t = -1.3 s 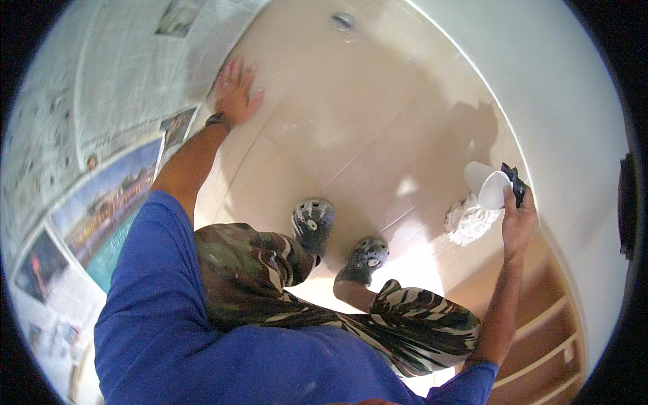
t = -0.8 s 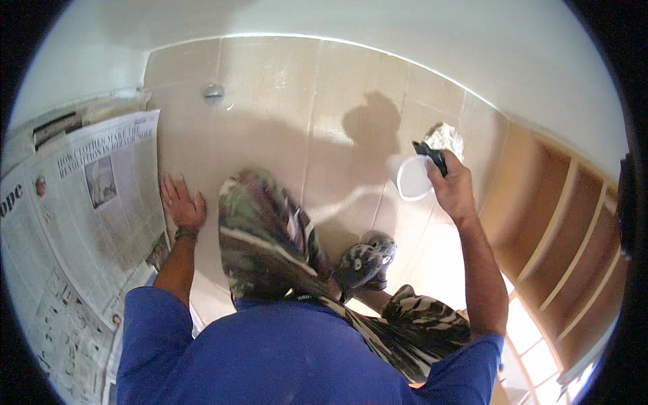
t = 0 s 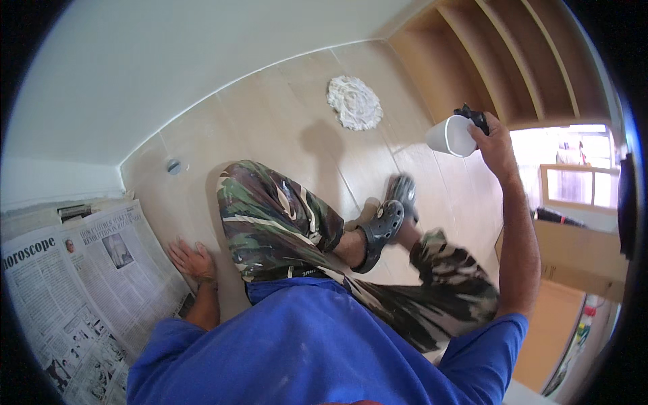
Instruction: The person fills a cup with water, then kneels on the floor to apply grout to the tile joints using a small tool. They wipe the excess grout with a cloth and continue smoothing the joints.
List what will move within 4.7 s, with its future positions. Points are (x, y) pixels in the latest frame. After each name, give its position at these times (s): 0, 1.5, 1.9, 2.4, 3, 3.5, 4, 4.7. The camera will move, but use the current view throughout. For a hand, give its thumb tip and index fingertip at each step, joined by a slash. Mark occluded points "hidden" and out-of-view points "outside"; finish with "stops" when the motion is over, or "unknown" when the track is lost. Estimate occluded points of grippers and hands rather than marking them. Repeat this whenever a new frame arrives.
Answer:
white plastic cup: (453, 137) (453, 232) (453, 228) (452, 229) (449, 227) (451, 221) (459, 221) (462, 220)
small dark scrubbing sheet: (473, 118) (473, 222) (472, 216) (475, 218) (470, 216) (472, 211) (478, 212) (482, 212)
white rag: (354, 102) (366, 57) (284, 83) (218, 154) (186, 151) (211, 175) (226, 103) (140, 178)
left hand: (198, 243)/(178, 237) (376, 65)/(371, 48) (293, 88)/(285, 70) (232, 155)/(216, 141) (197, 151)/(179, 141) (222, 183)/(211, 169) (233, 104)/(230, 89) (143, 178)/(132, 172)
right hand: (472, 126)/(471, 122) (472, 225)/(471, 223) (471, 219)/(472, 218) (473, 221)/(471, 218) (469, 221)/(466, 219) (469, 217)/(467, 212) (476, 219)/(474, 212) (478, 219)/(476, 211)

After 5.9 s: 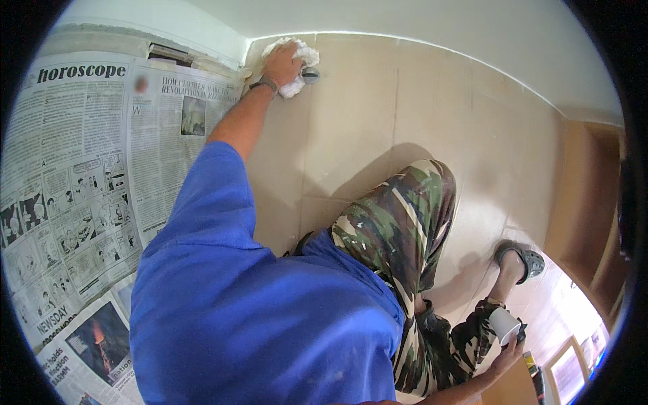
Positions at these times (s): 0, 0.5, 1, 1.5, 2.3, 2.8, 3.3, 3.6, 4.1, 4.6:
white plastic cup: (504, 325) (503, 326) (473, 264) (466, 256) (457, 257) (450, 255) (453, 252) (453, 252) (455, 259) (453, 259)
small dark scrubbing sheet: (521, 333) (521, 332) (492, 265) (479, 261) (462, 262) (445, 256) (450, 252) (455, 252) (472, 269) (509, 211)
white rag: (291, 65) (274, 103) (290, 163) (296, 169) stops
left hand: (300, 60)/(295, 44) (282, 104)/(276, 85) (308, 162)/(305, 137) (444, 264)/(471, 240) (444, 260)/(468, 244) (443, 261)/(465, 248) (444, 260)/(465, 244) (444, 258)/(463, 244) (439, 259)/(466, 237) (374, 99)/(372, 78)
right hand: (516, 334)/(519, 325) (516, 333)/(519, 326) (486, 270)/(490, 268) (475, 259)/(476, 263) (461, 272)/(463, 269) (452, 263)/(452, 261) (454, 259)/(455, 256) (457, 260)/(459, 259) (480, 273)/(478, 268) (509, 219)/(511, 217)

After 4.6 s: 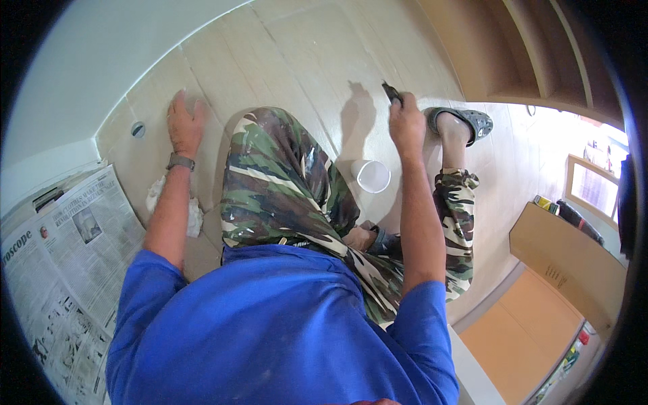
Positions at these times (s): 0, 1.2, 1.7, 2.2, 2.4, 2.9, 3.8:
small dark scrubbing sheet: (393, 94) (372, 95) (370, 73) (337, 53) (319, 69) (314, 57) (280, 29)
left hand: (196, 104)/(184, 89) (199, 127)/(189, 109) unknown
right hand: (397, 102)/(400, 98) (360, 106)/(371, 87) (361, 86)/(371, 70) (328, 76)/(339, 53) (312, 94)/(322, 71) (303, 77)/(315, 56) (271, 49)/(282, 28)

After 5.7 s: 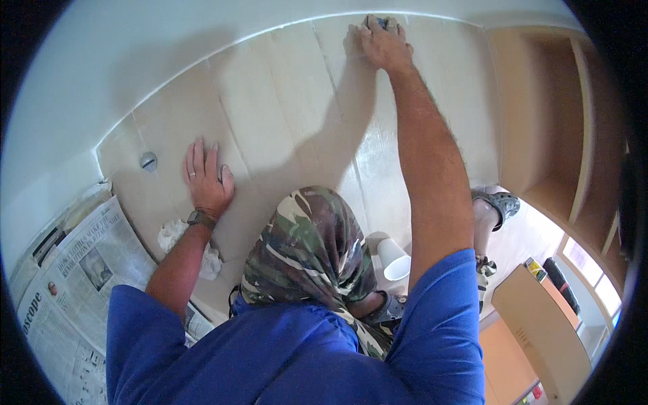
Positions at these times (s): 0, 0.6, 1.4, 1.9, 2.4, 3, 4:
small dark scrubbing sheet: (381, 24) (355, 31) (316, 34) (259, 68) (238, 63) (230, 75) (426, 127)
right hand: (359, 38)/(370, 23) (326, 44)/(345, 23) (280, 54)/(302, 29) (239, 91)/(247, 62) (231, 85)/(235, 60) (221, 104)/(226, 71) (409, 135)/(428, 120)

